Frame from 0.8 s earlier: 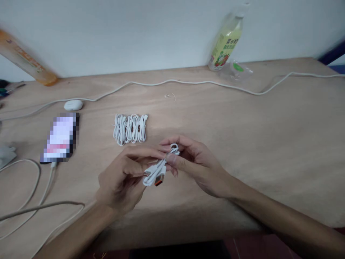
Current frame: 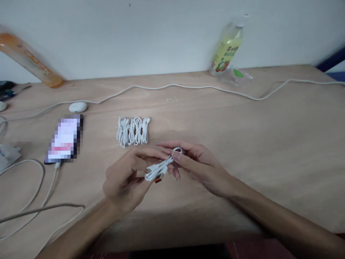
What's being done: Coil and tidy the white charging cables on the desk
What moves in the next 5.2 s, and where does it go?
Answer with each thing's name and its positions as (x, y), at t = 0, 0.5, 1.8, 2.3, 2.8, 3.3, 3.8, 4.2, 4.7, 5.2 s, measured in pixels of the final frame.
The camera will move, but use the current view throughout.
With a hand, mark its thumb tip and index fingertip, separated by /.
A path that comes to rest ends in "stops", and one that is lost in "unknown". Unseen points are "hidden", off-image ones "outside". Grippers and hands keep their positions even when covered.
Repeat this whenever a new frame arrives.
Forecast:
coiled white charging cable: (163, 165) (160, 147) (158, 146) (161, 153) (165, 150) (166, 152) (166, 151) (165, 153) stops
left hand: (167, 167)/(156, 179) (169, 152)/(149, 128) (155, 138)/(158, 136) (163, 141)/(164, 138) (165, 142)/(169, 133) (167, 142)/(171, 141) (164, 141)/(164, 150) (166, 143)/(167, 141) (164, 141)/(166, 140) (160, 137)/(167, 134)
right hand: (170, 154)/(155, 147) (172, 148)/(155, 141) (168, 158)/(169, 170) (159, 172)/(171, 183) (165, 158)/(161, 167) (164, 161)/(160, 170) (163, 162)/(160, 166) (160, 167)/(164, 169) (168, 155)/(156, 164) (163, 161)/(159, 166)

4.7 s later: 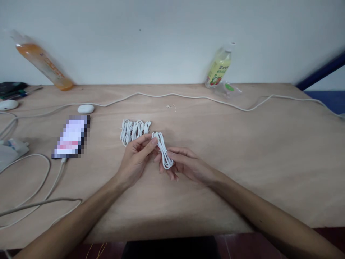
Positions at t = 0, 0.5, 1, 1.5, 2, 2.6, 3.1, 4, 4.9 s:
coiled white charging cable: (163, 150) (163, 151) (164, 149) (163, 151) (164, 151) (167, 151) (166, 152) (164, 150) (170, 157)
left hand: (164, 139)/(165, 140) (161, 136)/(166, 135) (158, 136)/(166, 134) (158, 137)/(165, 132) (161, 137)/(166, 138) (162, 140)/(169, 132) (164, 145)/(170, 142) (171, 148)/(174, 152) (175, 154)/(177, 168)
right hand: (166, 152)/(155, 161) (162, 157)/(158, 163) (160, 161)/(165, 162) (165, 150)/(157, 161) (164, 153)/(161, 160) (163, 157)/(159, 159) (160, 160)/(159, 153) (164, 155)/(158, 157) (171, 142)/(170, 151)

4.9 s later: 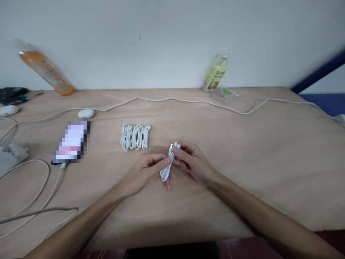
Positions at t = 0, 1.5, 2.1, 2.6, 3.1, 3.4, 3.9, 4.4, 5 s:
coiled white charging cable: (169, 161) (178, 145) (174, 146) (174, 150) (174, 147) (173, 147) (175, 147) (206, 139) (208, 142)
left hand: (175, 159)/(177, 172) (174, 161)/(172, 148) (168, 153)/(170, 163) (179, 167)/(175, 161) (172, 158)/(178, 160) (176, 163)/(177, 162) (175, 161)/(183, 164) (171, 156)/(179, 163) (170, 157)/(175, 164)
right hand: (171, 146)/(170, 155) (180, 138)/(183, 149) (175, 143)/(168, 145) (169, 145)/(175, 153) (174, 141)/(167, 146) (174, 141)/(174, 152) (175, 140)/(169, 149) (197, 133)/(207, 141) (205, 138)/(210, 143)

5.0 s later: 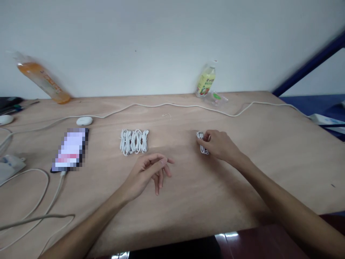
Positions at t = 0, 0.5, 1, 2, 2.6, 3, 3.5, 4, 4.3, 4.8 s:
coiled white charging cable: (144, 141) (144, 141) (144, 141) (169, 145) (167, 146) (168, 147) stops
left hand: (169, 159)/(173, 165) (169, 161)/(172, 167) (168, 168)/(158, 185) (174, 147)/(175, 147) (169, 145)/(173, 145) (170, 147)/(175, 151) (170, 148)/(174, 152) (172, 151)/(171, 149) stops
right hand: (200, 140)/(205, 145) (200, 137)/(203, 142) (145, 139)/(150, 146) (167, 151)/(168, 149) (169, 152)/(168, 152) (171, 150)/(169, 152) (171, 150)/(170, 152) (170, 150)/(170, 154) (170, 148)/(170, 155) (172, 147)/(174, 155)

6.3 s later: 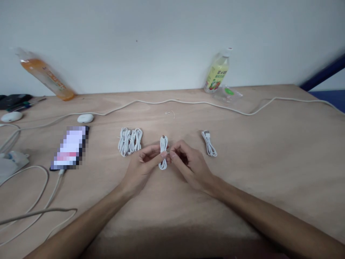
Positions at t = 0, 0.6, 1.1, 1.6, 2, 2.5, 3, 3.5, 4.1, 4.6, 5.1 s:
coiled white charging cable: (163, 153) (164, 152) (163, 151) (161, 151) (162, 152) (162, 154) (164, 152) (173, 160) (171, 165) (170, 164) (166, 154)
left hand: (171, 154)/(172, 152) (168, 153)/(175, 147) (166, 151)/(172, 148) (169, 151)/(165, 147) (169, 153)/(163, 150) (169, 152)/(163, 151) (170, 153)/(168, 150) (175, 162)/(177, 159) (176, 166)/(177, 165) (177, 163)/(176, 161) (172, 156)/(166, 152)
right hand: (169, 154)/(171, 158) (165, 160)/(169, 168) (166, 159)/(167, 165) (172, 148)/(171, 150) (171, 153)/(167, 156) (171, 154)/(168, 157) (170, 153)/(170, 158) (171, 165)/(177, 168) (173, 170)/(177, 172) (174, 166)/(175, 169) (170, 155)/(172, 156)

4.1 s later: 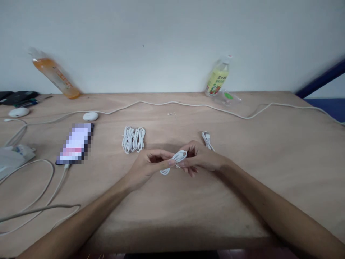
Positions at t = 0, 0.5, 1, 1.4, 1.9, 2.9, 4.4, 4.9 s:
coiled white charging cable: (174, 162) (173, 161) (168, 152) (166, 151) (168, 153) (167, 151) (165, 149) (163, 150)
thin white twist tie: hidden hidden (172, 152) (170, 150) (172, 152) (170, 150) (168, 154) (163, 166)
left hand: (178, 163)/(179, 162) (179, 160)/(178, 159) (174, 153)/(169, 150) (173, 152)/(165, 149) (174, 154)/(167, 152) (173, 149)/(165, 152) (171, 151)/(168, 150) (169, 149)/(167, 149)
right hand: (175, 167)/(179, 170) (176, 163)/(177, 167) (173, 153)/(174, 154) (171, 148)/(173, 153) (171, 149)/(174, 155) (171, 151)/(173, 155) (171, 157)/(169, 164) (168, 165)/(168, 172)

